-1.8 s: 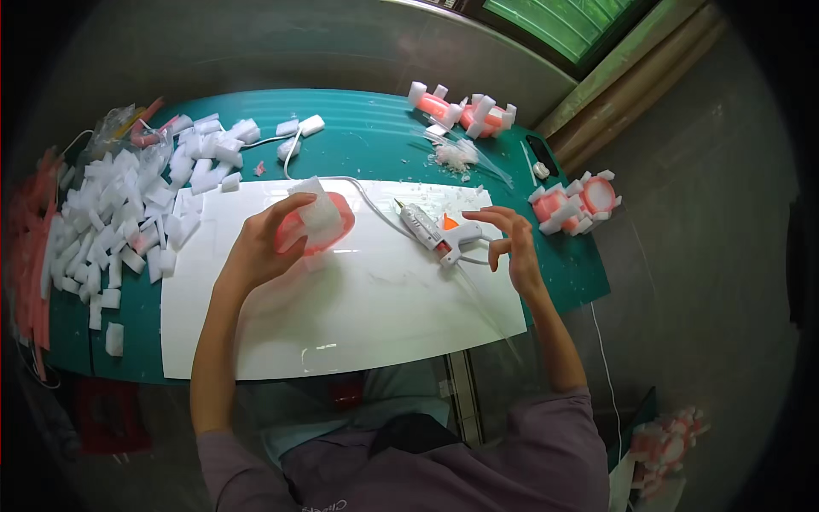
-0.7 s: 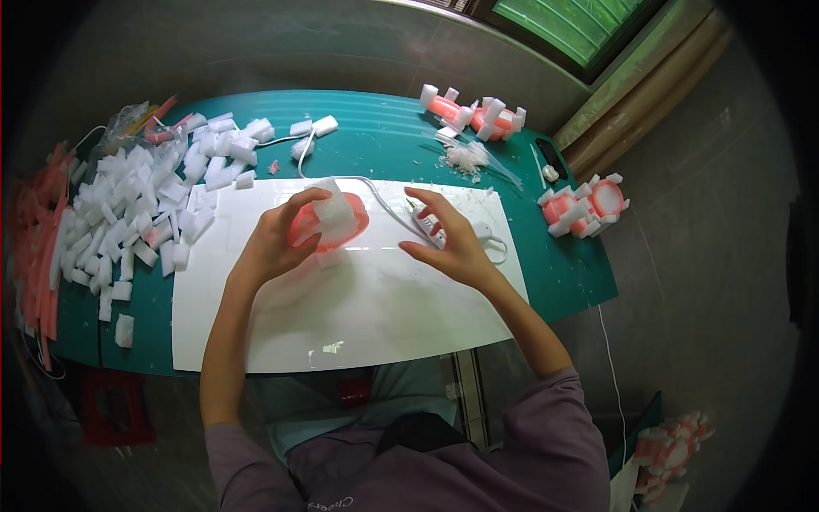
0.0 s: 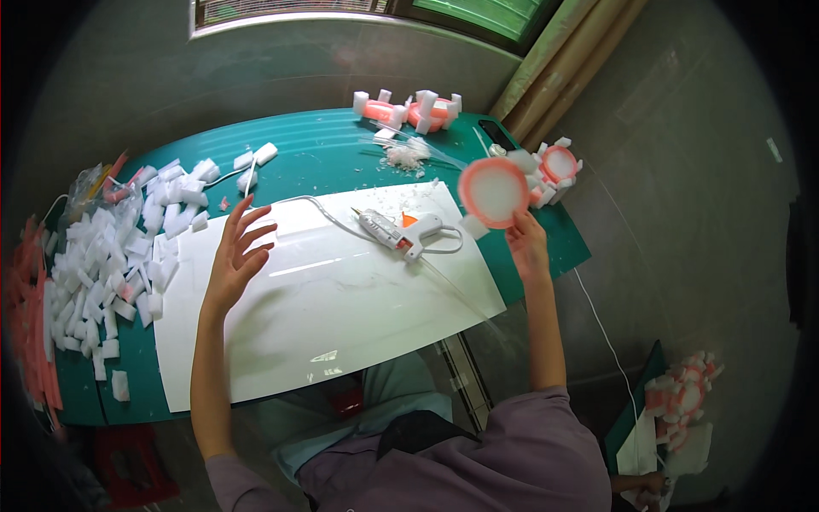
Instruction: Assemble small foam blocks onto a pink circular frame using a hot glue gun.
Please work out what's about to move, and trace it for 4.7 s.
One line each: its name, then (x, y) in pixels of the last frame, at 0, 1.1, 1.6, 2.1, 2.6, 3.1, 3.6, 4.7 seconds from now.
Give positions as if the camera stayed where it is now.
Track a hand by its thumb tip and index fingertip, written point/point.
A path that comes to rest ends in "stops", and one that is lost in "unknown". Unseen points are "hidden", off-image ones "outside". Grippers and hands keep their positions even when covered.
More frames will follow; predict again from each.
pink circular frame with white foam blocks: (494, 193) (548, 248) stops
left hand: (269, 252)/(251, 197) (378, 349)/(372, 338) (349, 369)/(347, 367) (247, 379)/(245, 382) (356, 407)/(351, 401) (348, 406)/(347, 401) (306, 397)/(314, 400) (352, 433)/(350, 427)
right hand: (518, 213)/(514, 208) (366, 350)/(358, 310) (353, 382)/(333, 356) (358, 407)/(319, 391) (338, 411)/(331, 400) (352, 422)/(354, 418) (345, 430)/(341, 422) (366, 456)/(365, 450)

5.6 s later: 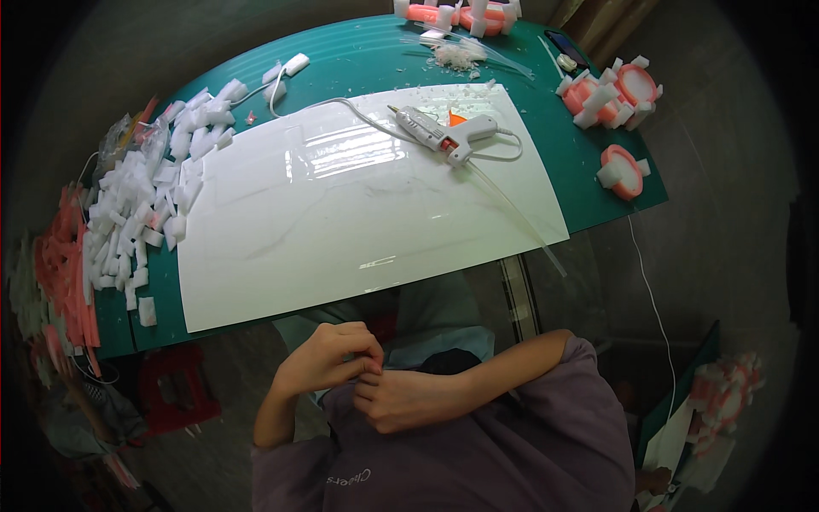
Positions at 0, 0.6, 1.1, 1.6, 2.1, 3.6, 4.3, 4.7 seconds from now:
left hand: (377, 374)/(373, 366) (308, 312)/(301, 309) (361, 330)/(358, 319) (347, 328)/(345, 324) (373, 319)/(367, 312) (401, 358)/(391, 306) (235, 355)/(245, 358) (309, 430)/(292, 416)
right hand: (388, 407)/(387, 396) (375, 380)/(351, 366) (385, 399)/(348, 362) (417, 326)/(369, 268) (400, 244)/(351, 225) (397, 231)/(346, 218) (373, 283)/(332, 304) (432, 338)/(419, 316)

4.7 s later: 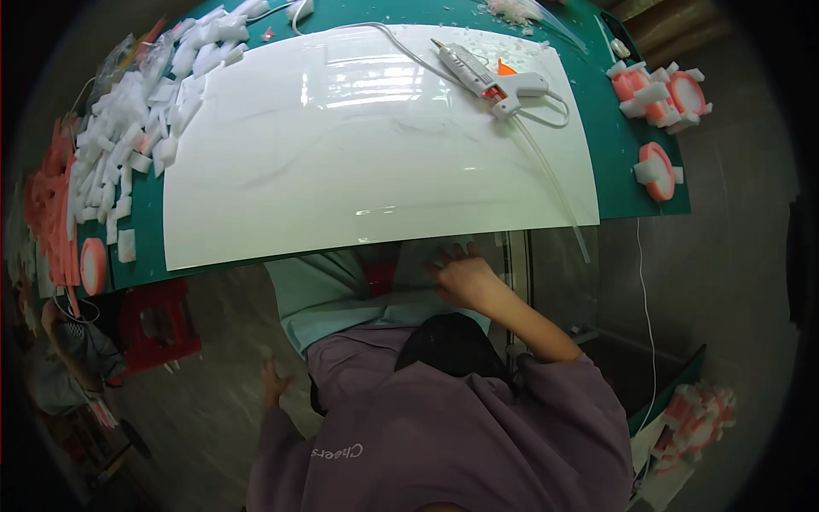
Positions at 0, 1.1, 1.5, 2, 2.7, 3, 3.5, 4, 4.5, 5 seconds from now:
white hot glue gun: (490, 83) (490, 83) (493, 74) (589, 11) (562, 21) (577, 24) (553, 24) (552, 49) (557, 63) (547, 29)
pink circular frame: (93, 266) (93, 266) (93, 266) (93, 266) (107, 262) (106, 245) (107, 243) (65, 214) (269, 92) (367, 180)
left hand: (289, 375)/(273, 359) (224, 306)/(231, 313) (242, 296)/(251, 310) (170, 289)/(167, 281) (102, 262)/(106, 285) (99, 262)/(94, 269) (102, 252)/(104, 258) (65, 230)/(49, 230) (270, 125)/(234, 95) (363, 220)/(357, 193)
right hand: (433, 297)/(423, 271) (537, 116)/(520, 81) (527, 86)/(509, 56) (584, 34)/(552, 24) (561, 41)/(545, 44) (565, 41)/(548, 44) (543, 52)/(537, 58) (546, 60)/(543, 75) (548, 69)/(557, 91) (546, 53)/(541, 69)

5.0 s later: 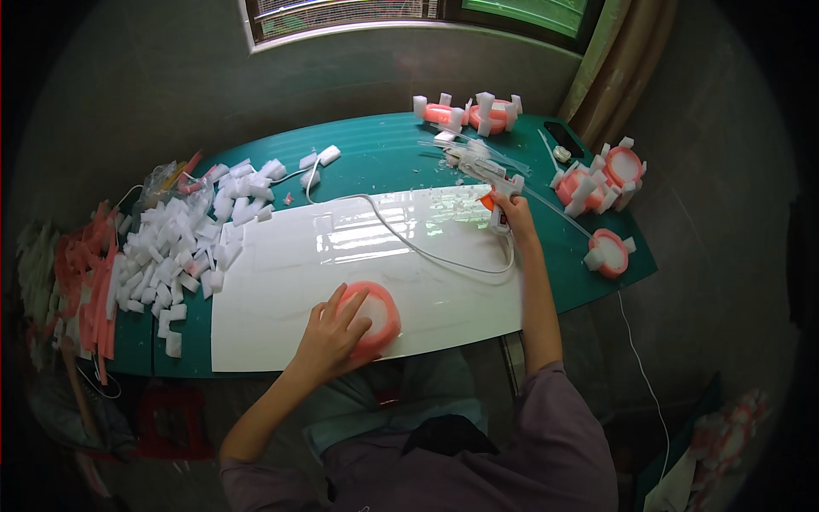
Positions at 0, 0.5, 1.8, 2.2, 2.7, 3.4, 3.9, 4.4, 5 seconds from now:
white hot glue gun: (489, 173) (488, 172) (476, 170) (476, 166) (429, 169) (396, 236) (394, 239) (397, 232) (399, 233)
pink circular frame: (367, 317) (372, 313) (330, 259) (322, 250) stops
left hand: (367, 346)/(361, 327) (375, 349)/(387, 293) (342, 281)/(334, 236) (337, 255)/(320, 214) (334, 274)/(323, 221) (340, 271)/(318, 221) stops
right hand: (493, 192)/(493, 205) (491, 190)/(491, 203) (476, 191)/(470, 193) (466, 194)/(454, 193) (422, 201)/(412, 201) (392, 266)/(392, 249) (394, 271)/(399, 259) (399, 266)/(394, 249) (402, 266)/(405, 252)

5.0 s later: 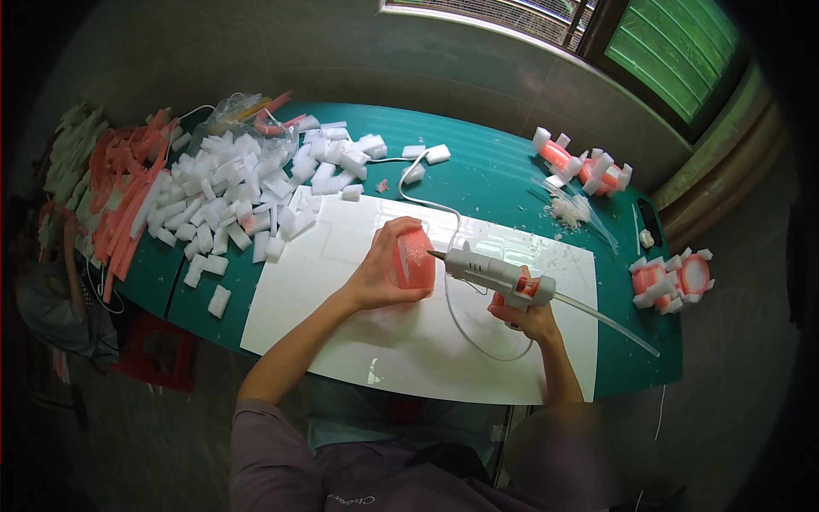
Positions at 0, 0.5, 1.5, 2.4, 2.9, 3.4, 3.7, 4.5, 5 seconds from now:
white hot glue gun: (499, 276) (497, 276) (551, 256) (559, 272) (545, 282) stops
pink circular frame: (413, 261) (408, 256) (389, 228) (406, 235) (411, 236) (423, 244) (423, 246) (417, 240) (421, 249)
pile of white foam blocks: (227, 186) (227, 186) (227, 186) (227, 186) (227, 186) (227, 186) (227, 186) (235, 205) (272, 208)
left hand: (425, 294)/(418, 226) (423, 285)/(408, 218) (409, 253)/(383, 194) (421, 263)/(401, 201) (425, 263)/(405, 207) (438, 266)/(416, 212) (446, 256)/(418, 210) (443, 279)/(423, 230) (444, 276)/(437, 225)
right hand: (491, 312)/(498, 298) (497, 311)/(503, 292) (546, 278)/(545, 270) (565, 289)/(560, 301) (452, 279)/(460, 264) (226, 263)/(215, 251) (209, 195)/(197, 168) (199, 213)/(198, 197) (240, 203)/(233, 196)

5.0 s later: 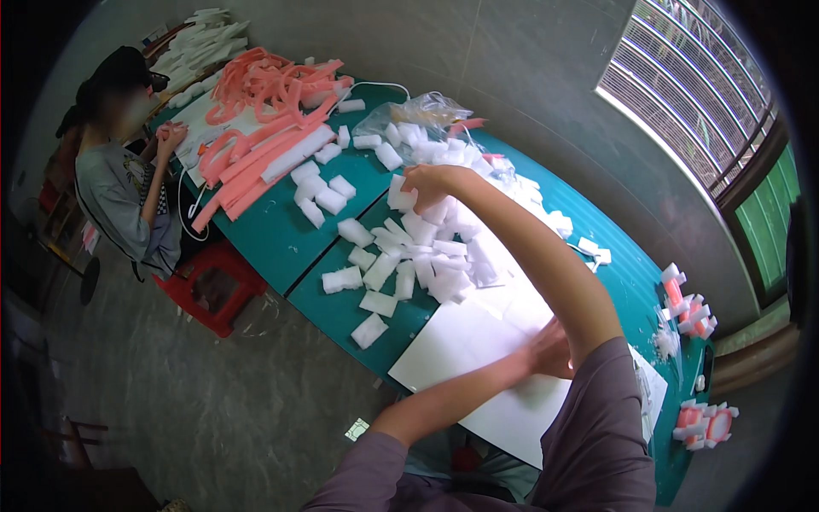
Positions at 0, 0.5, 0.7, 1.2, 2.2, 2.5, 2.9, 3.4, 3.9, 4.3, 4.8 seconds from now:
pink circular frame: (581, 345) (576, 350) (593, 327) (596, 353) (588, 337) (576, 340) (572, 327) (572, 366) stops
small white foam block: (388, 156) (388, 156) (388, 156) (388, 156) (371, 134) (430, 107) (673, 243) (657, 407) (651, 385) stops
left hand: (584, 372)/(601, 331) (581, 361)/(600, 320) (593, 361)/(610, 330) (587, 382)/(614, 357) (584, 334)/(592, 339) (593, 357)/(604, 324) (573, 356)/(582, 297) (565, 388)/(592, 340) stops
right hand: (420, 215)/(406, 199) (435, 226)/(416, 192) (345, 213)/(334, 169) (296, 215)/(292, 191) (382, 162)/(384, 146) (424, 126)/(424, 122) (687, 274)/(679, 236) (602, 379)/(617, 366) (594, 379)/(610, 364) stops

